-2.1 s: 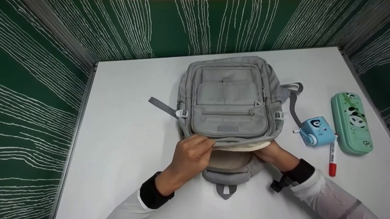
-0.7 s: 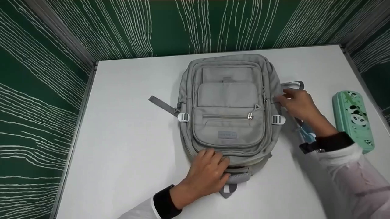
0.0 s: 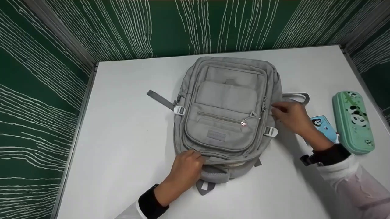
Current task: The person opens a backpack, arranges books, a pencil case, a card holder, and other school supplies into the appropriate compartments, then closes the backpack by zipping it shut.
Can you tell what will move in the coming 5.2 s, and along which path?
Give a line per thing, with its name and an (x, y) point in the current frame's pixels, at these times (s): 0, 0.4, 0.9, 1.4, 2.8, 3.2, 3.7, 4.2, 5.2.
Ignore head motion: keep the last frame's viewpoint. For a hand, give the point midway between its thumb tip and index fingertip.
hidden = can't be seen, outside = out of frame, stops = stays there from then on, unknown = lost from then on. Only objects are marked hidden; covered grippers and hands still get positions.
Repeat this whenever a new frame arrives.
left hand: (207, 160) (190, 152) (173, 137) (167, 121) (223, 163) (230, 167) (226, 166) (204, 166) (171, 148)
right hand: (280, 105) (280, 120) (273, 133) (261, 144) (244, 153) (243, 153) (243, 154) (245, 155) (253, 158)

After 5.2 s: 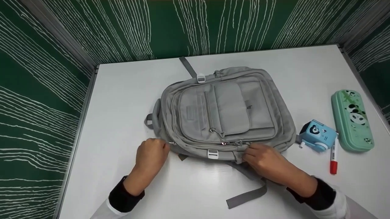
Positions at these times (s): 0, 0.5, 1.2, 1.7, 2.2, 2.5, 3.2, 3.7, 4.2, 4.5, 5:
gray backpack: (224, 113) (226, 112) (226, 111) (227, 110) (226, 110) (226, 112) (226, 111) (227, 113) (229, 116) (231, 117) (233, 116)
left hand: (171, 148) (159, 133) (158, 116) (160, 133) (170, 155) (178, 166) (189, 172) (196, 178) (211, 181) (208, 182) (194, 166)
right hand: (252, 157) (263, 154) (266, 154) (278, 140) (283, 126) (284, 119) (212, 156) (221, 166) (239, 176) (250, 178) (262, 174)

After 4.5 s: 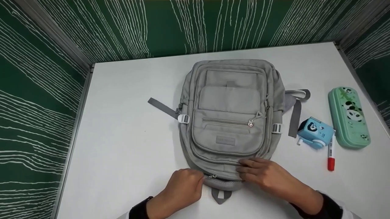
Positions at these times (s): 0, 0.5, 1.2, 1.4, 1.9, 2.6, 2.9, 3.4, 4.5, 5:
gray backpack: (230, 116) (232, 115) (232, 115) (232, 115) (232, 115) (232, 115) (231, 115) (228, 113) (222, 115) (222, 113)
left hand: (208, 182) (194, 165) (179, 137) (180, 130) (180, 121) (187, 120) (218, 153) (229, 176) (200, 169) (181, 156)
right hand: (250, 176) (261, 172) (261, 173) (261, 175) (262, 176) (260, 175) (254, 173) (237, 171) (285, 119) (281, 131)

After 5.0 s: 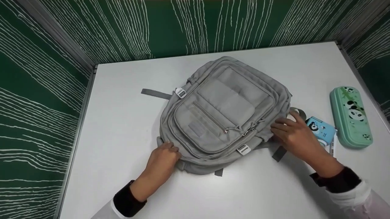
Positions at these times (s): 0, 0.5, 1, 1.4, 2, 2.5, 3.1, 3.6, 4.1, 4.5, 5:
left hand: (182, 156) (172, 137) (168, 120) (204, 127) (247, 145) (253, 149) (255, 149) (250, 146) (237, 145) (238, 142) (217, 145)
right hand: (282, 130) (271, 145) (259, 155) (257, 155) (256, 157) (259, 160) (263, 163) (258, 159) stops

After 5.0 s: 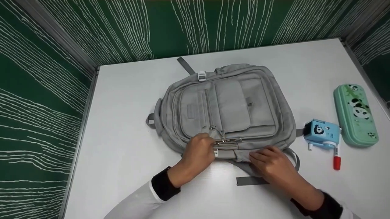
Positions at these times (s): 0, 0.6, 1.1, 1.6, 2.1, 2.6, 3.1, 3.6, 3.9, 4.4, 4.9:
left hand: (219, 144) (189, 138) (176, 125) (173, 117) (178, 127) (177, 127) (180, 135) (190, 152) (200, 160) (216, 167) (229, 172)
right hand: (259, 157) (263, 155) (267, 154) (271, 149) (260, 138) (203, 143) (211, 150) (223, 156) (233, 158) (245, 158) (256, 154)

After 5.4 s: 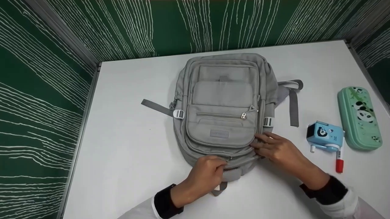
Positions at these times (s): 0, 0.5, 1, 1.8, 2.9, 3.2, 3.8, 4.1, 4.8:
left hand: (233, 164) (208, 154) (188, 139) (188, 113) (193, 102) (212, 136) (221, 152) (221, 145) (221, 110)
right hand: (265, 151) (270, 148) (273, 147) (277, 148) (276, 149) (276, 147) (267, 152) (291, 136) (330, 134)

